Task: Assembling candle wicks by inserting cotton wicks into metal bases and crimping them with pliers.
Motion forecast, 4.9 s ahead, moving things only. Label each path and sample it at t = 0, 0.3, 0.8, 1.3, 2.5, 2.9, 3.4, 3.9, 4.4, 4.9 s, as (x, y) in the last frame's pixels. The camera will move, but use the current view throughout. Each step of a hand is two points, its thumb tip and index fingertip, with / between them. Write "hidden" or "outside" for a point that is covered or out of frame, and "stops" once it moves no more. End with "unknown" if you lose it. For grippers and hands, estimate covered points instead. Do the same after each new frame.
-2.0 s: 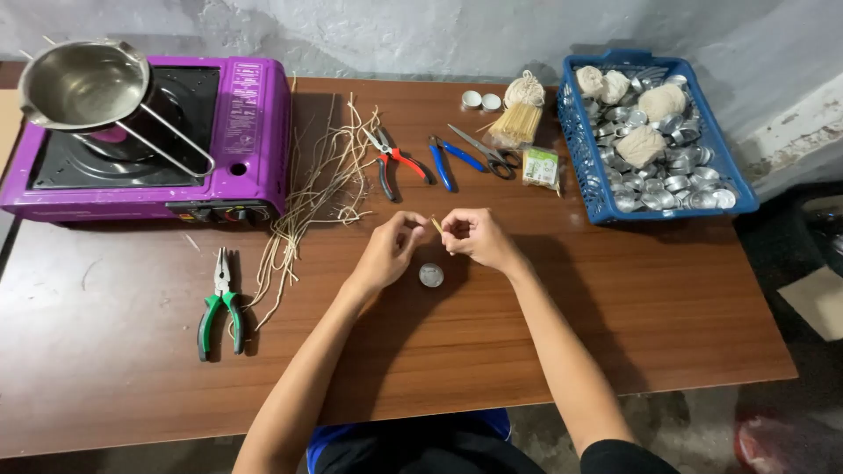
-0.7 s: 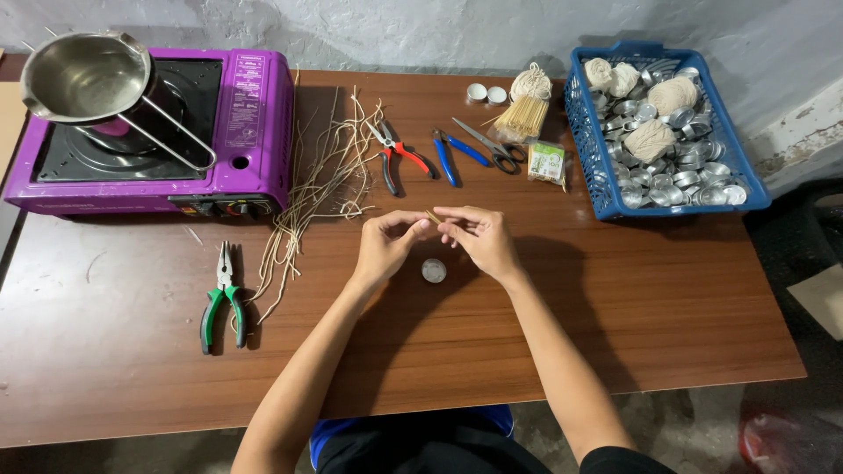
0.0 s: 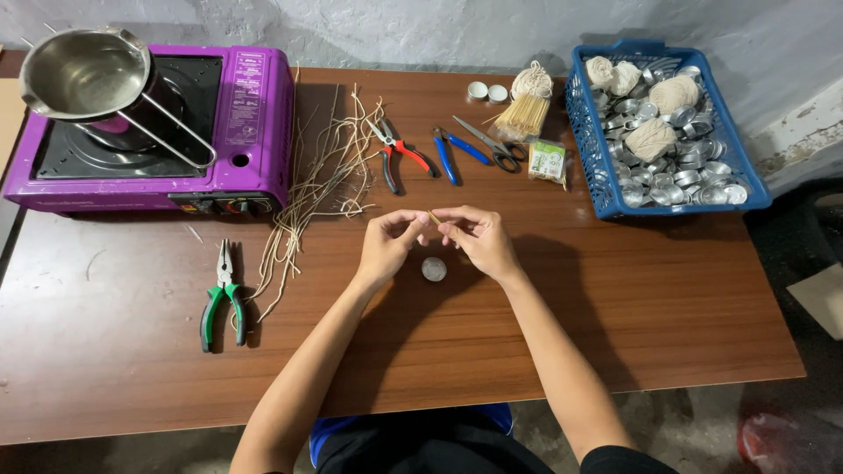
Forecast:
small wooden stick with thin wire: (436, 220) (435, 221) (433, 218) (432, 217) (436, 222) (437, 228) (428, 234) (441, 219) (425, 243) (438, 225)
left hand: (429, 218)/(433, 216) (427, 217)/(430, 215) (429, 222)/(429, 217) (426, 223)/(433, 218) (437, 228)/(436, 225) (427, 233)/(425, 232) (423, 225)/(411, 228) (430, 229)/(424, 234) (425, 231)/(417, 231) (420, 234)/(416, 240)
right hand: (438, 226)/(435, 211) (436, 226)/(433, 209) (436, 225)/(433, 213) (441, 224)/(434, 222) (439, 220)/(437, 216) (444, 224)/(437, 226) (429, 232)/(429, 233) (442, 216)/(441, 215) (426, 242)/(426, 243) (438, 223)/(436, 223)

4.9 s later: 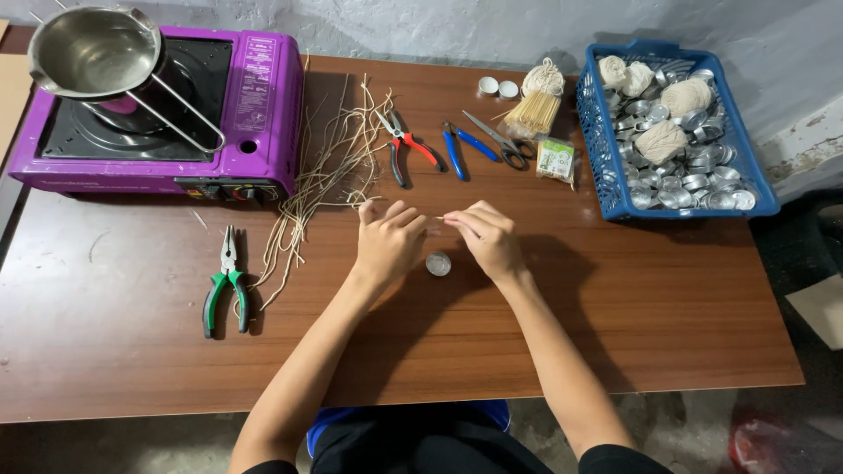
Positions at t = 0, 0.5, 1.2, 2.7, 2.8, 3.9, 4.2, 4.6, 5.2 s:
small wooden stick with thin wire: (447, 219) (432, 236) (441, 226) (438, 231) (439, 227) (438, 230) (437, 215) (411, 191) (406, 188)
left hand: (427, 227)/(423, 232) (421, 227)/(417, 228) (427, 226)/(422, 237) (438, 234)/(434, 229) (438, 230)/(436, 227) (438, 225)/(433, 223) (436, 214)/(437, 212) (411, 198)/(413, 196) (403, 196)/(399, 187)
right hand: (447, 217)/(445, 217) (434, 231)/(435, 231) (449, 222)/(444, 224) (438, 231)/(440, 225) (438, 230)/(438, 225) (436, 236)/(438, 223) (431, 221)/(439, 210) (415, 156)/(423, 143) (400, 162)/(416, 157)

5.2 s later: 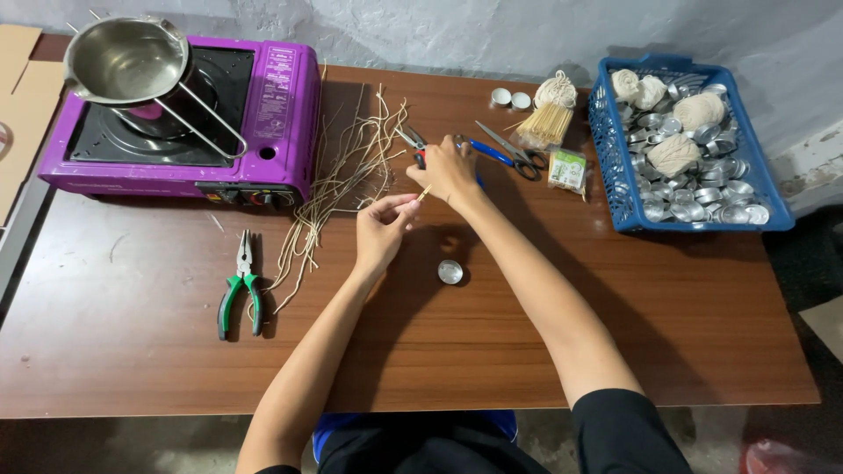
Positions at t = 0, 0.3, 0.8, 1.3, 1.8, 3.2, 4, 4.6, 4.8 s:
red and black needle-nose pliers: (423, 151) (461, 152) (503, 201) (501, 208) (496, 212) (505, 215) (477, 221) stops
small wooden stick with thin wire: (421, 196) (434, 199) (459, 221) (458, 228) (457, 231) (445, 210) (456, 190) stops
left hand: (419, 204)/(415, 195) (429, 207)/(424, 199) (455, 229)/(452, 219) (454, 230)/(453, 225) (453, 235)/(451, 233) (437, 213)/(434, 208) (451, 189)/(451, 190) stops
right hand: (415, 170)/(430, 166) (465, 156)/(453, 164) (461, 213)/(490, 221) (460, 224)/(496, 229) (463, 231)/(497, 236) (500, 227)/(507, 238) (470, 233)/(482, 235) (467, 232)/(478, 239) (465, 235)/(476, 242)

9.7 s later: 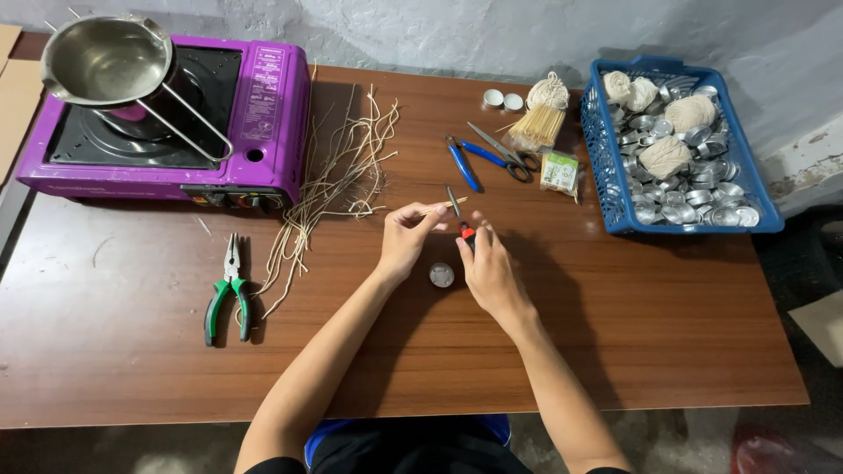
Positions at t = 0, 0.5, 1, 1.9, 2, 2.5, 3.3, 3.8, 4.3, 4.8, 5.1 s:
small wooden stick with thin wire: (450, 204) (451, 204) (450, 203) (451, 204) (452, 203) (453, 204) (451, 205) (450, 206) (447, 205) (430, 205) (432, 204)

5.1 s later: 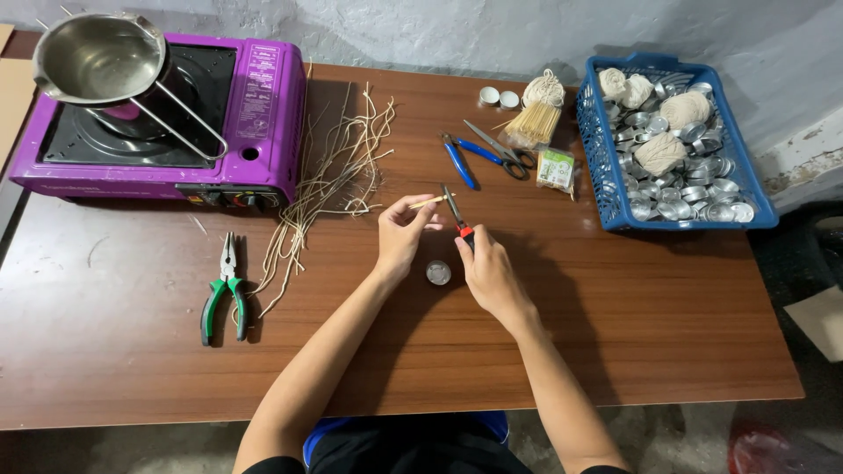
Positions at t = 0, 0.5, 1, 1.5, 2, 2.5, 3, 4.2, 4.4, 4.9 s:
small wooden stick with thin wire: (428, 201) (439, 200) (441, 198) stops

